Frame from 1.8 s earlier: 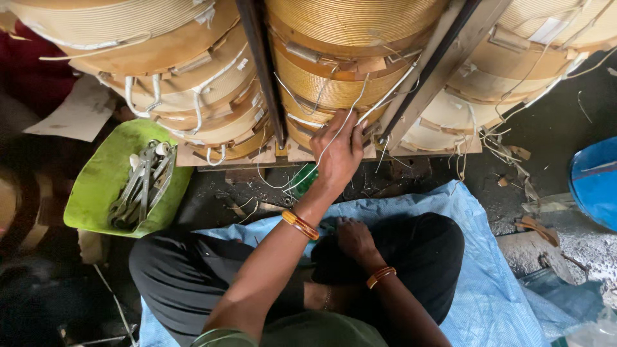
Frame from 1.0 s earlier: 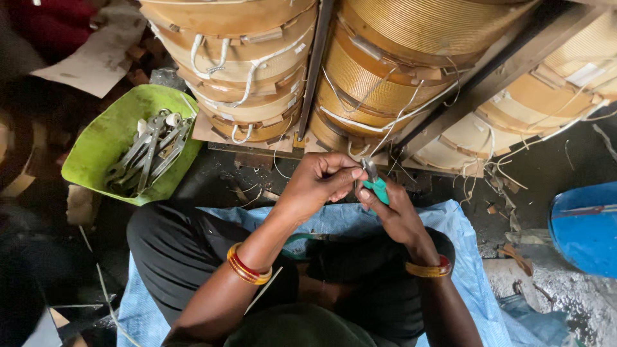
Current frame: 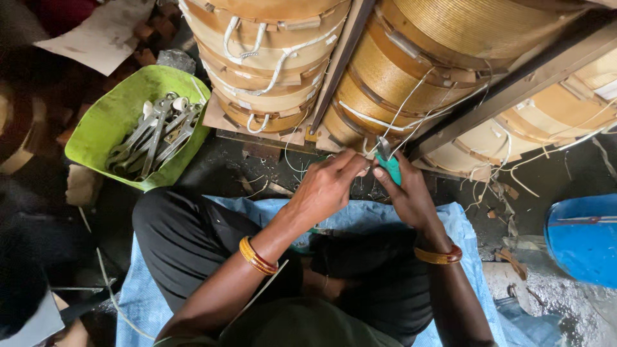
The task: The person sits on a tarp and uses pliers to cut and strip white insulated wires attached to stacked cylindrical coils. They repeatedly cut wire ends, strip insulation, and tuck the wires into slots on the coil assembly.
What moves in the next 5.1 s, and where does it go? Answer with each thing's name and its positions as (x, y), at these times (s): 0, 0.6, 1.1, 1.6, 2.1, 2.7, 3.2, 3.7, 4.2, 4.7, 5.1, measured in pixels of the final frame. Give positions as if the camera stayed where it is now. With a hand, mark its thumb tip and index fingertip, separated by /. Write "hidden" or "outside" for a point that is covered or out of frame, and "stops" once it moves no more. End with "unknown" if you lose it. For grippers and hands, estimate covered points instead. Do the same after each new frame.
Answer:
green-handled cutting pliers: (388, 162) (347, 227) (341, 242) (323, 246) (321, 239) (330, 237) (309, 258) (316, 261) (314, 256) (316, 239) (313, 238)
long white insulating sleeve: (260, 292) (256, 295) (265, 299) (279, 279) (277, 267) (271, 265) (253, 270) (257, 272) (259, 272) (257, 289) (257, 289)
left hand: (348, 175)/(363, 165) (265, 294)/(252, 290) (266, 308)/(276, 294) (296, 240)/(305, 230) (301, 224)/(313, 208) (294, 216)/(307, 196) (287, 201)/(295, 178) (284, 201)/(291, 176) (287, 200)/(293, 177) (289, 205)/(298, 194) (310, 173)/(319, 167)
right hand: (374, 169)/(378, 156) (337, 233)/(344, 230) (330, 253)/(332, 247) (323, 256)/(316, 237) (314, 242)/(307, 226) (310, 238)/(305, 229) (281, 257)/(274, 237) (284, 263)/(283, 247) (280, 262)/(280, 246) (301, 232)/(300, 212) (352, 193)/(350, 185)

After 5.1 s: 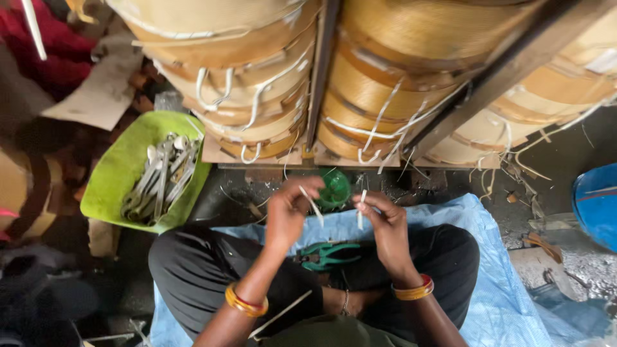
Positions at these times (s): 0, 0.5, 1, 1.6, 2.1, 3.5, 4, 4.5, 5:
short white sleeve piece: (362, 209) (376, 188) (387, 191) (376, 202) (379, 203) (411, 115) (404, 118) (409, 115) (414, 102)
short white sleeve piece: (311, 204) hidden hidden hidden hidden (378, 173) (375, 170) (375, 195) (364, 182)
thin coil lead wire: hidden (394, 117) (403, 140) (400, 133) (404, 132) (417, 128) (406, 134) (411, 135) (403, 144)
left hand: (311, 196)/(319, 188) (420, 79)/(408, 90) (437, 104)/(431, 117) (429, 106)/(424, 115) (432, 106)/(427, 115) (432, 109)/(424, 113) (436, 95)/(431, 105) (424, 119)/(424, 144) (395, 96)/(400, 110)
right hand: (358, 208)/(354, 200) (379, 188)/(380, 170) (401, 186)/(403, 163) (388, 198)/(384, 172) (394, 198)/(392, 172) (423, 167)/(407, 175) (411, 165)/(397, 176) (417, 165)/(402, 173) (407, 173)/(391, 179)

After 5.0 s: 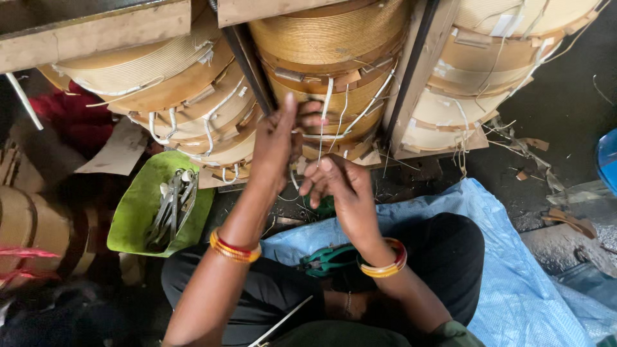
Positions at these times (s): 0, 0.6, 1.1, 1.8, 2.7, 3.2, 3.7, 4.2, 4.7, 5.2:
short white sleeve piece: (327, 100) (331, 96) (331, 96) (331, 96) (331, 96) (331, 96) (331, 96) (334, 93) (337, 89) (341, 86)
short white sleeve piece: (295, 180) (329, 205) (373, 194) (363, 194) (364, 125) (357, 108) (359, 92) (357, 95) (359, 85) (358, 93)
thin coil lead wire: (342, 114) (342, 114) (363, 122) (362, 124) (362, 121) (353, 124) (356, 124) (356, 127) (359, 133) (364, 125)
thin coil lead wire: (321, 140) (325, 140) (325, 140) (325, 140) (325, 140) (325, 140) (325, 140) (325, 149) (331, 146) (336, 143)
left hand: (296, 100)/(319, 110) (311, 139)/(321, 132) (369, 141)/(371, 123) (369, 141)/(371, 124) (369, 95)/(367, 97) (352, 84)/(360, 88) (355, 85)/(366, 92) (330, 92)/(322, 93) (364, 93)/(353, 99) (324, 116)/(343, 118)
right hand: (321, 165)/(312, 173) (343, 191)/(337, 190) (371, 181)/(368, 169) (360, 187)/(357, 173) (362, 149)/(365, 139) (360, 137)/(354, 134) (361, 133)/(355, 133) (365, 119)/(354, 117) (360, 119)/(352, 114) (360, 114)/(354, 110)

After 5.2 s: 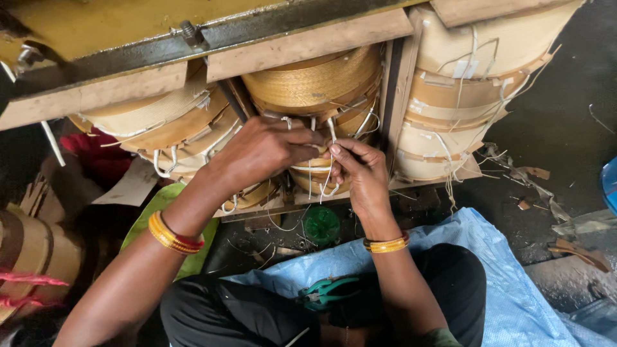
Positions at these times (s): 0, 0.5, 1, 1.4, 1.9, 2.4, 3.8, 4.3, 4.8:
short white sleeve piece: (332, 130) (328, 130) (320, 129) (324, 132) stops
thin coil lead wire: (332, 159) (325, 158) (331, 150) (337, 148) (326, 146) (337, 161) (313, 174) (333, 152) (321, 150)
left hand: (296, 152)/(314, 153) (294, 144)/(305, 133) (299, 142)/(296, 140) (314, 156)/(317, 136) (296, 143)/(316, 136) (304, 148)/(314, 137) (298, 146)/(309, 140) stops
right hand: (334, 148)/(329, 145) (328, 151)/(324, 145) (317, 145)/(308, 146) (320, 144)/(313, 147) (325, 151)/(322, 147) (318, 145)/(316, 149) (311, 155)/(322, 150) (328, 158)/(330, 165) (322, 151)/(322, 159)

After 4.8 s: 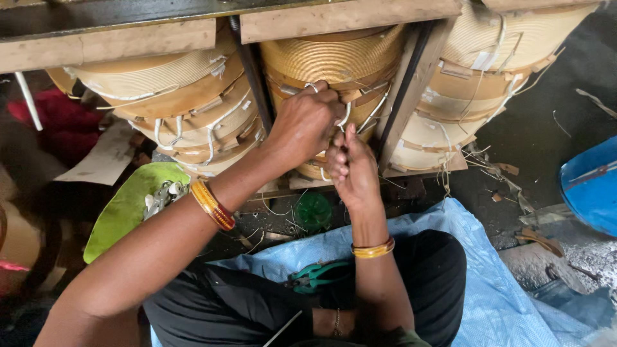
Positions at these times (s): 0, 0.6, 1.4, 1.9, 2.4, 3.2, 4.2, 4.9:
green-handled cutting pliers: (316, 276) (316, 276) (316, 276) (316, 276) (307, 277) (328, 170) (356, 218) hidden
thin coil lead wire: (342, 130) (364, 130) (345, 131) (343, 129) (348, 128) (355, 127) hidden hidden
right hand: (344, 131)/(342, 140) (347, 125)/(337, 138) (345, 132)/(335, 137) (344, 126)/(343, 135) (314, 260)/(310, 245) (313, 174)/(309, 168) (345, 219)/(347, 227) (327, 259)/(329, 245)

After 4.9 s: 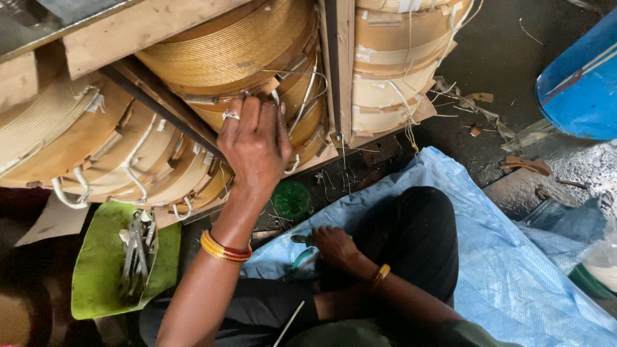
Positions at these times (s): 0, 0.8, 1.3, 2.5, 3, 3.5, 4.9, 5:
short white sleeve piece: (276, 97) (293, 92) stops
small metal stripping blade: (300, 238) hidden hidden hidden (463, 143) (387, 136) hidden hidden
paper-covered lead wire: (410, 132) (431, 110) (429, 134) (397, 133) (395, 130) (397, 133) (389, 153) (391, 141)
left hand: (279, 108)/(274, 111) (423, 112)/(430, 95) (428, 101)/(431, 105) (403, 126)/(406, 107) (395, 136)/(398, 116) (398, 143)/(408, 139) (381, 151)/(393, 148) (393, 117)/(406, 118)
right hand: (318, 246)/(316, 231) (422, 125)/(413, 116) (436, 135)/(429, 143) (339, 241)/(340, 236) (456, 157)/(451, 159) (417, 123)/(408, 116) (455, 169)/(453, 166) (463, 165)/(460, 165)

